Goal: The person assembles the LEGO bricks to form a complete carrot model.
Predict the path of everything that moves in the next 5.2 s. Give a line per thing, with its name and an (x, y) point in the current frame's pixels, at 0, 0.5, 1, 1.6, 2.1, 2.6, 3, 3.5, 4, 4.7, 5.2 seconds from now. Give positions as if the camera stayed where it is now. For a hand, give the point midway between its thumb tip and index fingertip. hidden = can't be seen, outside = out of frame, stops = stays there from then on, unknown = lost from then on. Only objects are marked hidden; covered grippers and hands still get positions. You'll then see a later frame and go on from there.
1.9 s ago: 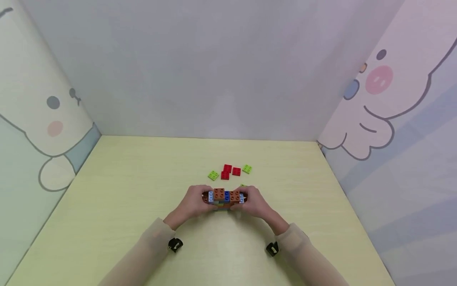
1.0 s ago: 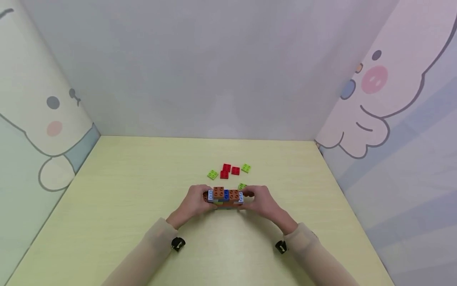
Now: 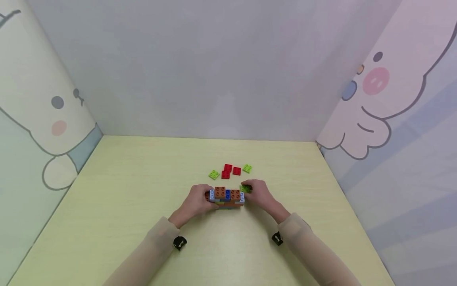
lime green LEGO brick: (245, 188) (249, 184) (240, 183) (233, 189) stops
right hand: (241, 191) (245, 185) (235, 186) (227, 193) (225, 194) (225, 194) (226, 196) (227, 196) (224, 195) (230, 197) (243, 180)

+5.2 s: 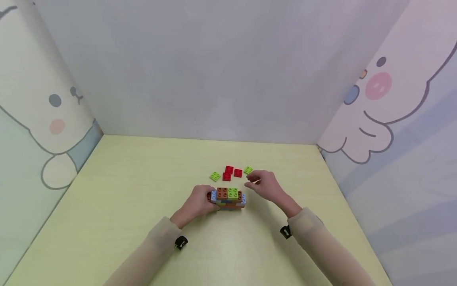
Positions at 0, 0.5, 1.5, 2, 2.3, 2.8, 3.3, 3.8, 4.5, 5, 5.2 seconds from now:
red square LEGO brick: (238, 172) (238, 172) (238, 175) (239, 184) (237, 190) stops
right hand: (245, 183) (239, 175) (237, 178) (236, 187) (234, 194) (234, 196) (233, 196) (232, 197) (231, 198) (230, 201) (231, 201)

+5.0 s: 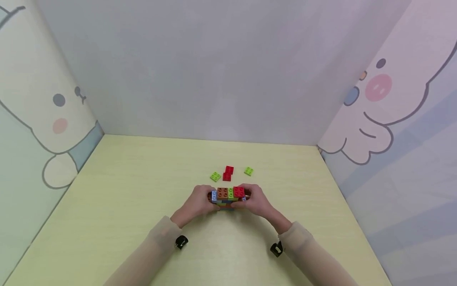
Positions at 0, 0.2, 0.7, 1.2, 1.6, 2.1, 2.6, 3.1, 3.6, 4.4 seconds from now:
red square LEGO brick: (227, 177) (227, 177) (227, 177) (227, 177) (227, 177) (227, 175) (228, 174) (217, 172) (216, 187) (218, 191)
left hand: (219, 206) (218, 206) (219, 206) (203, 196) (219, 179) (227, 177) (228, 178) (218, 176) (217, 191) (220, 196)

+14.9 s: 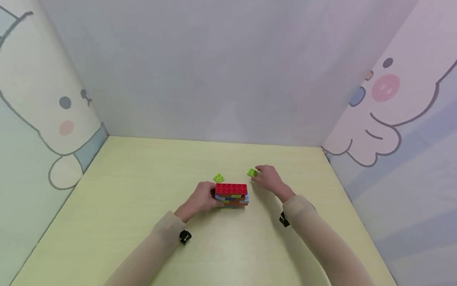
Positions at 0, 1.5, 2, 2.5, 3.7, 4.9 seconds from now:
lime green square LEGO plate: (252, 172) (253, 178) (248, 186) stops
right hand: (255, 175) (250, 182) (244, 191) (242, 191) (242, 193) (238, 199)

